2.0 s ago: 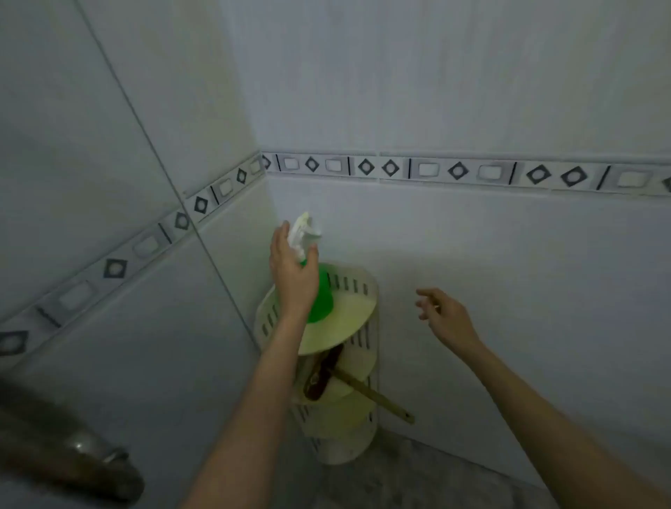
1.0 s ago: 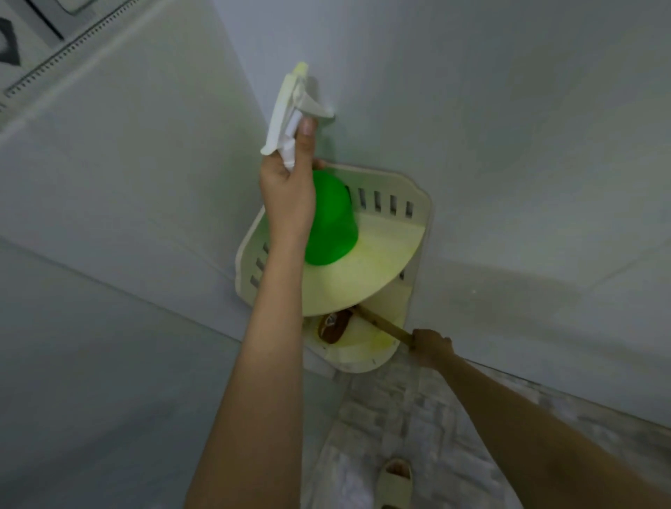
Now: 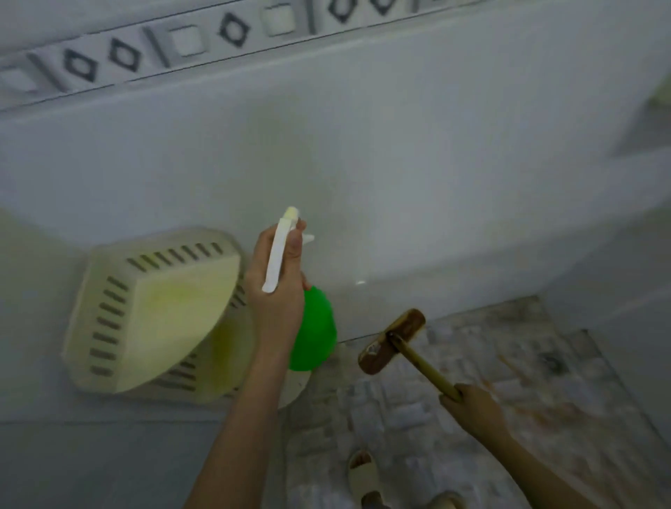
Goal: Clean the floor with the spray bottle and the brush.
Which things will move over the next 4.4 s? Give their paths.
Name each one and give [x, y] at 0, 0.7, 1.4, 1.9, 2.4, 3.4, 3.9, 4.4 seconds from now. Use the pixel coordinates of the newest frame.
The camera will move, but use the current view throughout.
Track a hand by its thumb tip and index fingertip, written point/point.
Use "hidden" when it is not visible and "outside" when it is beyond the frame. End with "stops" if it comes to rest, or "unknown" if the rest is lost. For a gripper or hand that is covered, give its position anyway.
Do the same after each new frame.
green spray bottle: [312, 317] [566, 421] [504, 423] [497, 439] [500, 434] [514, 424] [521, 427] [527, 425]
wooden scrub brush: [401, 346] outside outside outside outside [630, 504] outside [668, 504]
left hand: [288, 234]/[298, 229] [657, 404]/[648, 402] [573, 461]/[561, 456] [564, 468]/[540, 460] [570, 461]/[544, 455] [588, 438]/[564, 439] [595, 437]/[571, 439] [596, 431]/[583, 438]
right hand: [439, 397]/[452, 410] outside outside outside outside outside outside outside

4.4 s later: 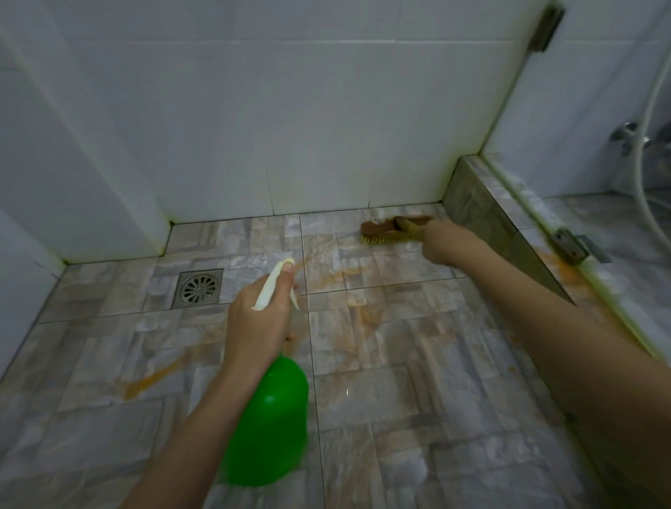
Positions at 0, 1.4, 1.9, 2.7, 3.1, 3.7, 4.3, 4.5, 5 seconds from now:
green spray bottle: [270, 401] [212, 440] [220, 460] outside outside outside outside outside outside
wooden scrub brush: [404, 228] [332, 263] [349, 287] [377, 329] [388, 357] [371, 290] [425, 341] [441, 315] [513, 381]
left hand: [285, 260]/[300, 293] [218, 288]/[242, 315] [231, 300]/[255, 327] [250, 338]/[262, 372] [260, 362]/[277, 396] [272, 374]/[287, 406] [305, 361]/[317, 397] [326, 365]/[336, 399] [356, 363]/[366, 394]
right hand: [435, 242]/[425, 235] [361, 260]/[356, 254] [380, 293]/[373, 282] [415, 330]/[406, 318] [430, 362]/[415, 348] [418, 310]/[372, 279] [480, 377]/[422, 326] [511, 373]/[456, 314] [580, 430]/[514, 352]

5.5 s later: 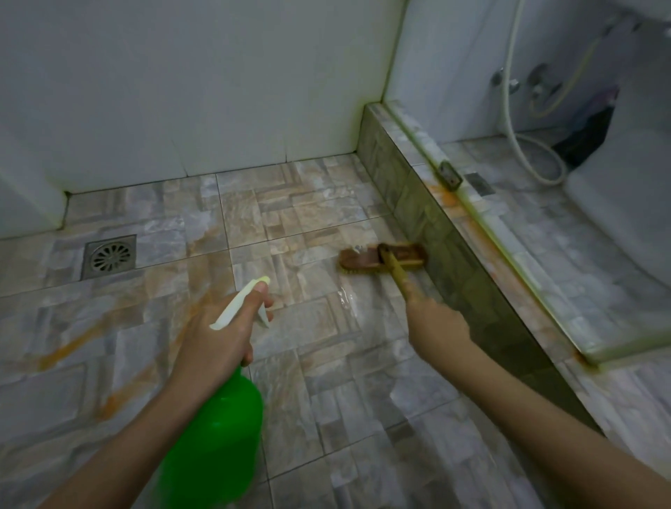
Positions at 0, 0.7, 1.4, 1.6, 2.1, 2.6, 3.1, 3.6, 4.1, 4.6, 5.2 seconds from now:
green spray bottle: [222, 420] [296, 316] [299, 313] [274, 320] [251, 347] [259, 371] [210, 386] [187, 371] [138, 374] [74, 411] outside
wooden scrub brush: [388, 259] [405, 286] [391, 253] [389, 257] [413, 311] [416, 310] [371, 232] [348, 212] [283, 207] [196, 184] [126, 230]
left hand: [260, 278]/[277, 302] [379, 229]/[366, 263] [374, 220]/[359, 247] [341, 212]/[340, 237] [310, 230]/[317, 260] [319, 252]/[329, 275] [259, 258]/[277, 272] [207, 242]/[229, 253] [133, 252]/[161, 257] [37, 273]/[81, 283] outside
right hand: [423, 313]/[402, 262] [457, 352]/[435, 294] [434, 312]/[417, 264] [428, 305]/[413, 261] [459, 354]/[426, 297] [469, 356]/[425, 300] [412, 266]/[378, 231] [379, 223]/[369, 216] [320, 221]/[288, 199] [242, 212]/[193, 176] [161, 236]/[143, 214]

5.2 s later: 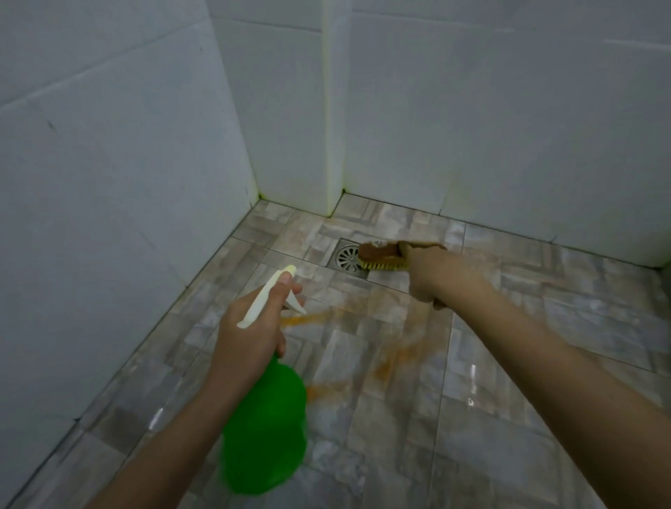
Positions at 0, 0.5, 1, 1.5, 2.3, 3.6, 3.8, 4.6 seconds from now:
green spray bottle: [268, 409] [247, 399] [228, 393] [220, 391] [169, 411] [133, 438] [136, 462] outside
wooden scrub brush: [394, 254] [384, 217] [361, 223] [369, 202] [257, 255] [279, 246] [284, 260] [298, 279]
left hand: [283, 272]/[307, 293] [263, 260]/[289, 282] [247, 262]/[270, 284] [237, 268]/[260, 285] [183, 272]/[211, 287] [142, 294]/[177, 312] [163, 310]/[197, 330] [238, 398]/[230, 454]
right hand: [422, 276]/[412, 245] [404, 252]/[390, 212] [367, 253]/[368, 238] [371, 237]/[372, 208] [305, 267]/[294, 252] [304, 237]/[313, 236] [317, 251]/[323, 253] [337, 290]/[316, 280]

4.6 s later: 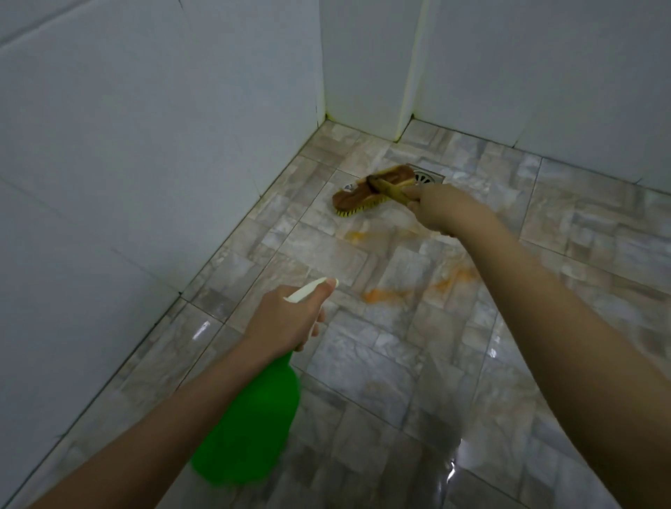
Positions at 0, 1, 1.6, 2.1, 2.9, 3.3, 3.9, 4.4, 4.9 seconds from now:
green spray bottle: [255, 404] [256, 367] [263, 352] [297, 355] [337, 349] [345, 339] [285, 340] [244, 343] [254, 336]
wooden scrub brush: [377, 189] [388, 214] [390, 212] [467, 224] [546, 284] [509, 267] [453, 336] [389, 280] [403, 215]
left hand: [334, 274]/[324, 318] [313, 242]/[319, 273] [310, 221]/[320, 250] [361, 231]/[366, 265] [407, 236]/[409, 270] [406, 219]/[421, 246] [337, 224]/[349, 250] [284, 213]/[300, 232] [291, 201]/[310, 220]
right hand: [416, 201]/[393, 192] [420, 248]/[399, 221] [426, 244]/[393, 200] [502, 249]/[477, 221] [588, 320]/[566, 302] [546, 312]/[522, 269] [478, 398]/[464, 335] [408, 337]/[396, 271] [413, 258]/[406, 208]

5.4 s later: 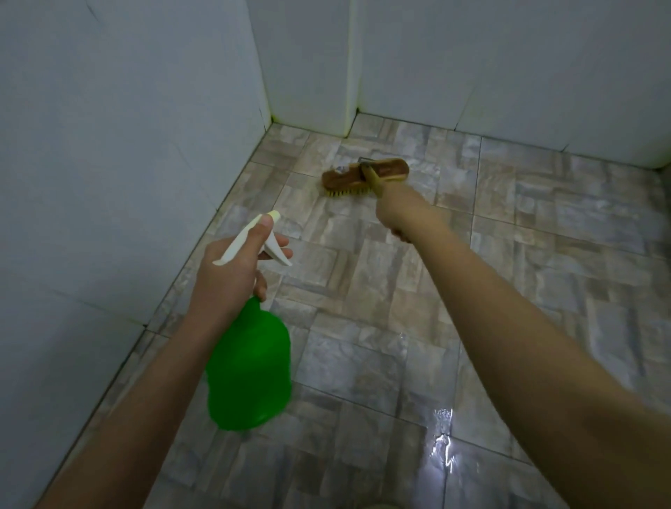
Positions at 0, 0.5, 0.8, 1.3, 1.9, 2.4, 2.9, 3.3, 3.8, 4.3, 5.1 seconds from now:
green spray bottle: [250, 352] [278, 354] [292, 342] [293, 341] [255, 354] [195, 382] [164, 408] [163, 404] [152, 419] [160, 395] [192, 363]
wooden scrub brush: [367, 176] [402, 196] [448, 245] [437, 195] [384, 213] [319, 220] [258, 203] [247, 191] [240, 185] [260, 150] [285, 146]
left hand: [265, 210]/[291, 234] [307, 217]/[327, 235] [322, 212]/[340, 233] [319, 211]/[339, 234] [265, 218]/[293, 228] [189, 227]/[220, 243] [141, 252]/[174, 264] [143, 249]/[176, 260] [133, 258]/[176, 282] [140, 244]/[178, 259] [179, 222]/[209, 234]
right hand: [392, 207]/[365, 165] [433, 209]/[410, 188] [482, 280]/[462, 250] [467, 212]/[449, 196] [416, 220]/[406, 218] [360, 223]/[328, 219] [309, 216]/[285, 201] [310, 205]/[292, 191] [306, 205]/[286, 189] [315, 170]/[302, 155] [326, 144]/[315, 138]

